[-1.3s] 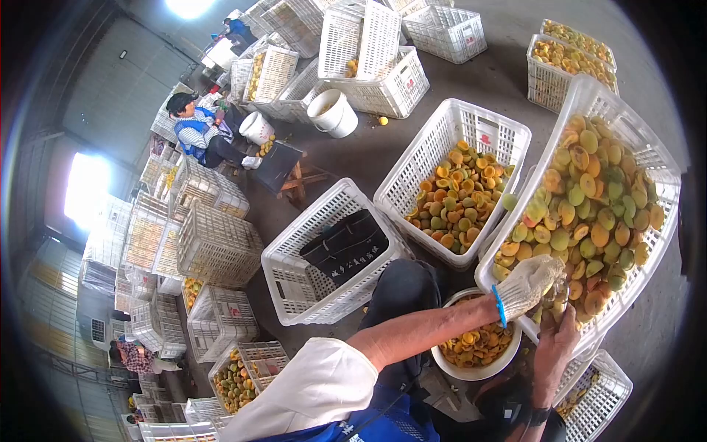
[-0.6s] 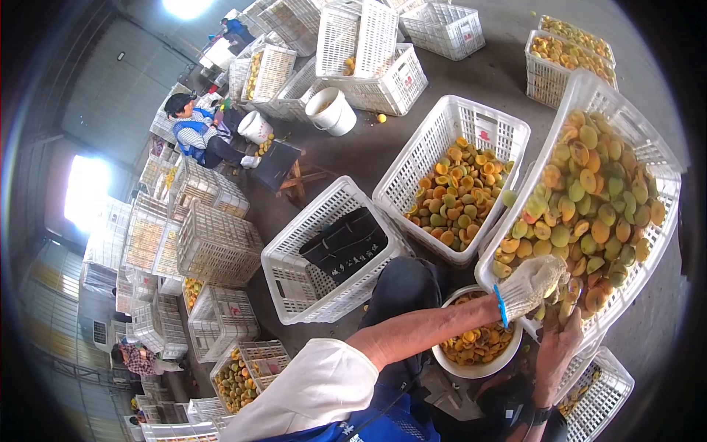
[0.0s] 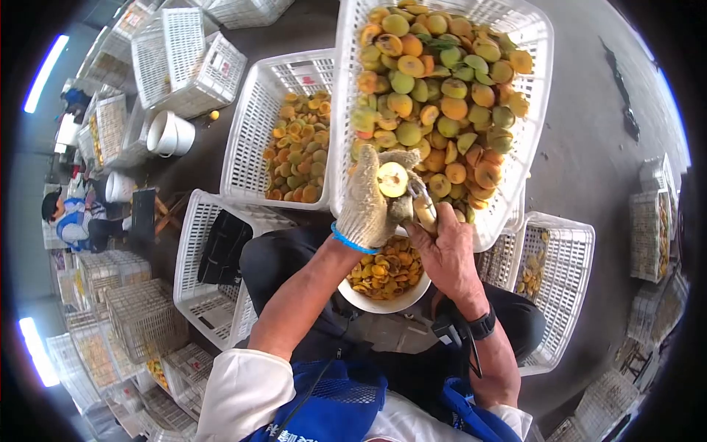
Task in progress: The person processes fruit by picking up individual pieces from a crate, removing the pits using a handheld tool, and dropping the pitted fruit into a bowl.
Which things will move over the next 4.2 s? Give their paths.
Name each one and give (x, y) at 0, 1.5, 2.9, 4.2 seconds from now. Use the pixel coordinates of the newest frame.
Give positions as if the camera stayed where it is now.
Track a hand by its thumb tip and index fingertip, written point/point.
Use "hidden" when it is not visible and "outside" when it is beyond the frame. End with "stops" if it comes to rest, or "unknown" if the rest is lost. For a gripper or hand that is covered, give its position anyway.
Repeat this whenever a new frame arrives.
wooden-handled pitting tool: (423, 207) (425, 224) (416, 245) (390, 271)
peach half: (392, 179) (417, 202) (411, 223) hidden
left hand: (361, 145)/(412, 159) (420, 191)/(427, 179) (414, 212)/(423, 213) (290, 127)/(282, 109)
right hand: (409, 225)/(430, 224) (423, 257)/(420, 249) (413, 273)/(414, 268) (401, 288)/(406, 275)

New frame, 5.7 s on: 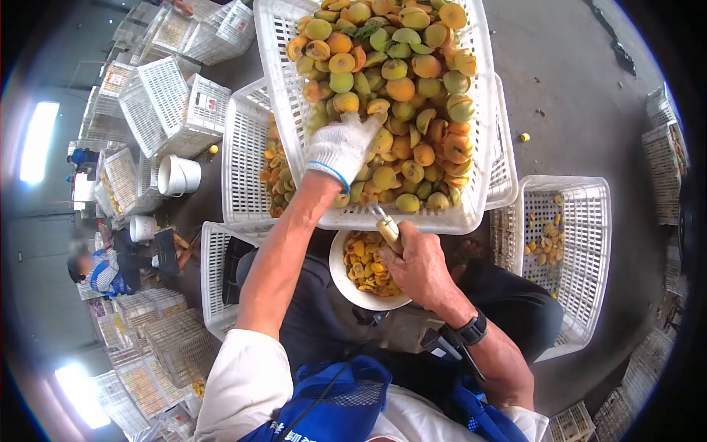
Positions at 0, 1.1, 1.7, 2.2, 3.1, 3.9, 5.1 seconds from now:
wooden-handled pitting tool: (387, 227) (393, 200) (392, 201) (390, 210) (369, 255) (366, 245) (393, 201)
peach half: hidden (358, 181) (372, 184) (382, 188) (348, 201) hidden hidden
left hand: (364, 146)/(372, 118) (335, 162)/(367, 159) (363, 181)/(362, 164) (380, 186)/(380, 166) (343, 185)/(366, 182) (365, 124)/(365, 101) (352, 165)/(371, 160)
right hand: (381, 252)/(398, 246) (390, 231)/(402, 223) (394, 232)/(405, 218) (395, 234)/(402, 225) (373, 281)/(372, 269) (379, 268)/(383, 250) (396, 230)/(406, 218)

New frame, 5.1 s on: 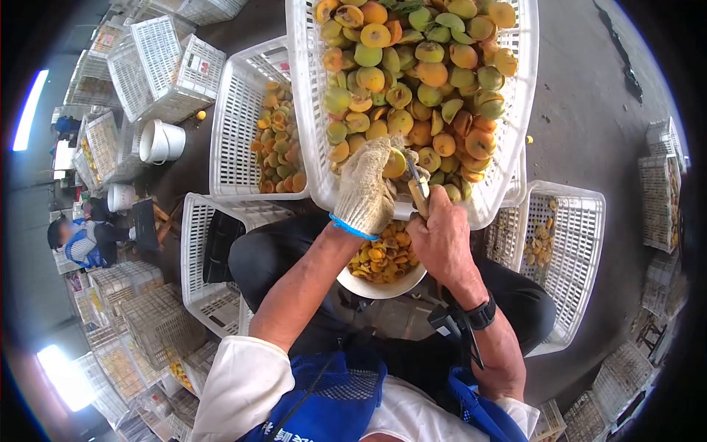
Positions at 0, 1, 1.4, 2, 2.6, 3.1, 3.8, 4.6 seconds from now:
wooden-handled pitting tool: (418, 191) (416, 189) (407, 193) (410, 205) (412, 209) (410, 219) (452, 204) (459, 181)
peach half: (393, 164) (410, 172) (403, 174) (403, 184) (404, 187) (406, 193) hidden hidden
left hand: (378, 146)/(396, 143) (393, 155)/(407, 144) (389, 161)/(403, 158) (392, 169)/(404, 165) (398, 167)/(398, 159) (403, 172)/(417, 174) (370, 193)/(390, 195) (364, 100)/(356, 75)
right hand: (417, 222)/(430, 211) (408, 215)/(424, 205) (410, 230)/(419, 211) (406, 236)/(414, 227) (404, 226)/(414, 215) (409, 251)/(405, 247) (436, 237)/(436, 227) (439, 207)/(437, 199)

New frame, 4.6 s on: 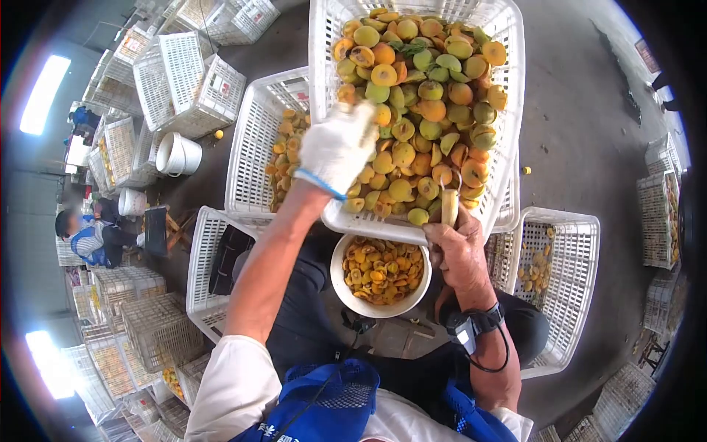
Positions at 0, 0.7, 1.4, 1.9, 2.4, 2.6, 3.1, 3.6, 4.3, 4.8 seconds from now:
wooden-handled pitting tool: (450, 203) (448, 199) (431, 198) (408, 213) (408, 225) (410, 227) (411, 223) (407, 231) (413, 231) (407, 241)
peach half: hidden (377, 149) (389, 188) (402, 194) (406, 200) (402, 205) (409, 199) (412, 207) (413, 210) (412, 222)
left hand: (372, 132)/(366, 111) (376, 144)/(380, 144) (390, 180)/(398, 164) (399, 189)/(400, 171) (398, 187)/(413, 185) (400, 196)/(407, 184) (402, 185)/(413, 186) (405, 195)/(410, 193) (402, 196)/(413, 195) (409, 203)/(418, 210)
right hand: (432, 225)/(431, 219) (429, 219)/(431, 213) (415, 219)/(427, 216) (402, 239)/(414, 228) (407, 247)/(413, 234) (404, 253)/(403, 247) (413, 246)/(422, 234) (407, 268)/(410, 266) (405, 261)/(406, 247) (410, 266)/(413, 255)

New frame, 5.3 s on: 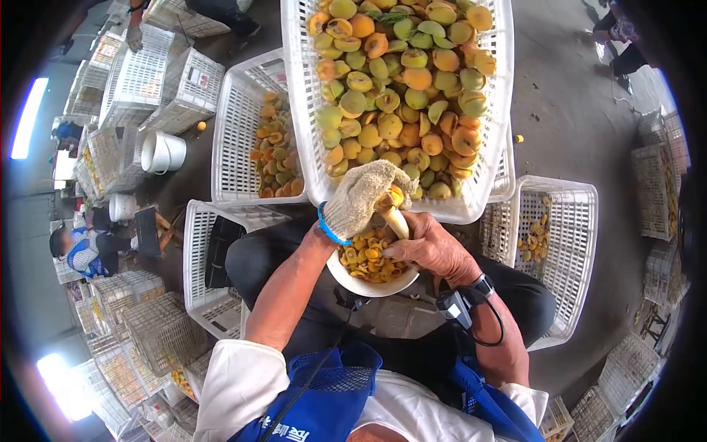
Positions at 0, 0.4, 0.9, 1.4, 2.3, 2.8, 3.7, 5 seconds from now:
wooden-handled pitting tool: (395, 221) (367, 266) (380, 231) (407, 220) (482, 181) (459, 177) (428, 172) (406, 201)
peach half: (392, 197) (321, 185) hidden hidden hidden hidden hidden hidden
peach half: hidden hidden hidden hidden hidden (412, 179) (378, 170) (400, 178)
left hand: (387, 172)/(406, 184) (313, 156)/(335, 162) (369, 154)/(365, 141) (395, 186)/(390, 176) (396, 169)/(396, 148) (413, 198)/(407, 151) (362, 144)/(391, 148) (395, 161)/(416, 163)
right hand: (390, 252)/(382, 235) (380, 278)/(382, 265) (382, 252)/(393, 239) (400, 234)/(413, 227) (458, 194)/(466, 191) (432, 187)/(429, 179) (412, 196)/(427, 190) (406, 229)/(417, 214)

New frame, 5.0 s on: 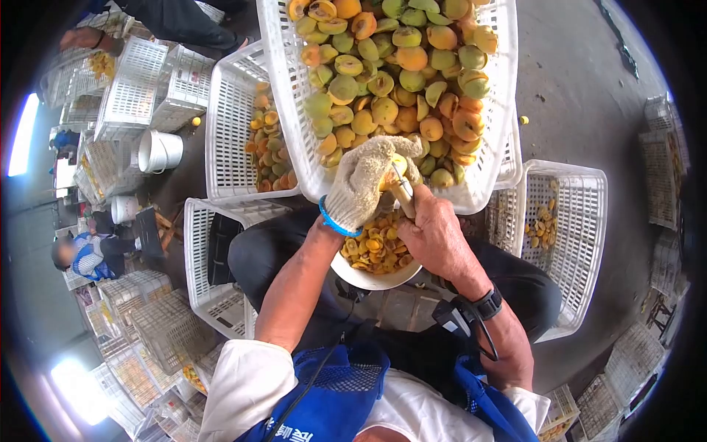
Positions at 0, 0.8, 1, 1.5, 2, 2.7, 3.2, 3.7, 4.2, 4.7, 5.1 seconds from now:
wooden-handled pitting tool: (403, 193) (384, 250) (427, 214) (452, 170) (455, 162) (435, 153) (403, 171) (404, 174) (402, 183) (400, 198) (401, 193)
peach half: (394, 169) (359, 189) hidden hidden hidden hidden hidden hidden hidden hidden hidden
green-skinned peach half: (318, 105) (318, 105) (318, 105) (318, 105) (335, 114) (397, 164) (379, 156) (387, 159) (376, 174) (381, 168) (391, 169)
left hand: (388, 152)/(412, 152) (366, 165)/(384, 174) (364, 221)/(370, 215) (302, 107)/(283, 83) (332, 124)/(328, 92) (385, 155)/(400, 146) (361, 145)/(377, 131) (389, 159)/(386, 138) (371, 152)/(377, 152) (377, 174)/(382, 149) (375, 152)/(397, 148)
right hand: (404, 223)/(415, 207) (392, 265)/(390, 250) (409, 249)/(408, 239) (427, 202)/(435, 197) (432, 189)/(436, 185) (403, 174)/(411, 160) (405, 205)/(418, 194) (408, 213)/(416, 199) (412, 194)/(415, 191) (394, 230)/(398, 213) (404, 222)/(413, 211)

